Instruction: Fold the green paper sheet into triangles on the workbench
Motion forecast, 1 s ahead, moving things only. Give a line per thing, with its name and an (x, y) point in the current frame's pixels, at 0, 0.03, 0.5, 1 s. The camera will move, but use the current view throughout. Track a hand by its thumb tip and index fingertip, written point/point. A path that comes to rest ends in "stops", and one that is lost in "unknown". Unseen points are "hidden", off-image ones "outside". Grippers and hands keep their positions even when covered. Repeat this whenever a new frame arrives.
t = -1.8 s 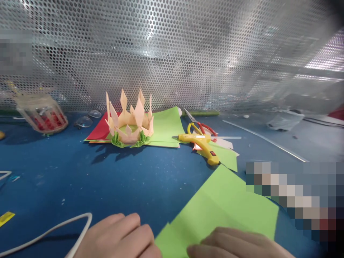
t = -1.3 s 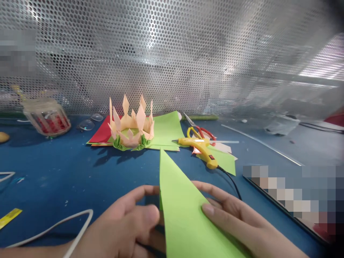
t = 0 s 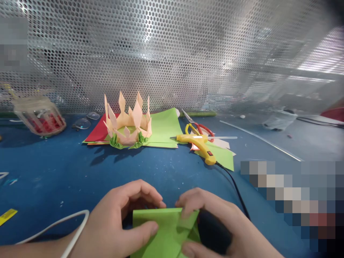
left hand: (154, 225)/(163, 210) (152, 225)/(162, 210) (153, 221)/(160, 211) (165, 209)/(153, 223)
right hand: (184, 238)/(182, 226) (182, 233)/(181, 221) (175, 225)/(163, 216) (175, 231)/(162, 215)

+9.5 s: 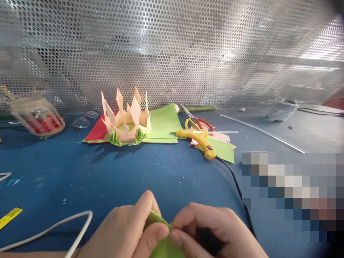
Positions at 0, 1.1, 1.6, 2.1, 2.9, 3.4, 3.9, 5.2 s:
green paper sheet: hidden hidden hidden (164, 230) (171, 238) (193, 217) (181, 224) (186, 228)

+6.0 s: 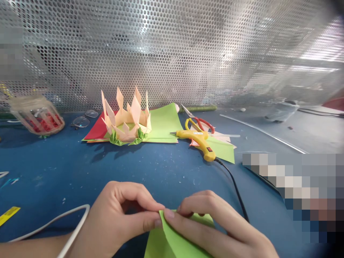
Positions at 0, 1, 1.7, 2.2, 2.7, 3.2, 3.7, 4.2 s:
green paper sheet: (175, 242) (183, 248) (170, 249) (173, 244) (163, 244) (165, 241) (165, 240) (165, 245)
folded green paper triangle: hidden hidden hidden (197, 203) (195, 206) (192, 193) (193, 186) (195, 199)
left hand: (167, 218)/(162, 220) (171, 238)/(171, 235) (172, 235)/(169, 239) (173, 224)/(160, 233) (177, 216)/(166, 227) (174, 217)/(161, 228) (174, 223)/(166, 228) (172, 230)/(165, 234)

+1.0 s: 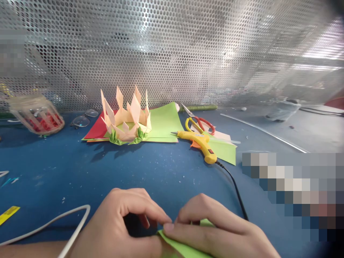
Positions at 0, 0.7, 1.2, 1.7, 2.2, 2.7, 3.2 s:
green paper sheet: (183, 248) (170, 248) (173, 243) (163, 244) (165, 241) (164, 240) (164, 245)
folded green paper triangle: hidden hidden (197, 203) (195, 206) (191, 192) (193, 186) (195, 199)
left hand: (170, 237)/(170, 235) (171, 235)/(168, 239) (172, 223)/(159, 233) (177, 216)/(166, 227) (173, 216)/(160, 228) (174, 223)/(165, 227) (171, 229)/(165, 233)

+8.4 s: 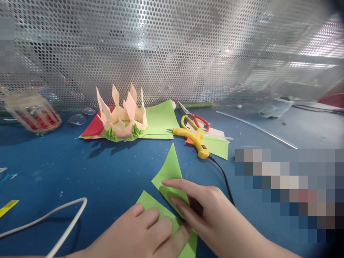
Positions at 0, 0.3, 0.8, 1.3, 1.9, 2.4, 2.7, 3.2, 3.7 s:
green paper sheet: (171, 226) (172, 228) (173, 232) (169, 244) (169, 244) (169, 244) (169, 244) (162, 231) (136, 203)
folded green paper triangle: (170, 176) (170, 175) (169, 168) (161, 173) (161, 173) (161, 173) (155, 174) (156, 174) (166, 151)
yellow hot glue gun: (193, 137) (193, 137) (193, 137) (194, 138) (222, 132) (214, 134) stops
left hand: (176, 244)/(184, 235) (172, 247)/(188, 235) (176, 245)/(193, 236) outside/(187, 217) (164, 240)/(182, 216) outside/(183, 218) (158, 235)/(178, 213) (171, 243)/(184, 240) (149, 240)/(183, 237)
right hand: (173, 195)/(158, 188) (178, 209)/(157, 196) (178, 203)/(158, 180) (189, 149)/(189, 141) (218, 138)/(218, 132) (208, 143)/(209, 137) (189, 154)/(188, 142) (167, 213)/(161, 170) (184, 164)/(179, 173)

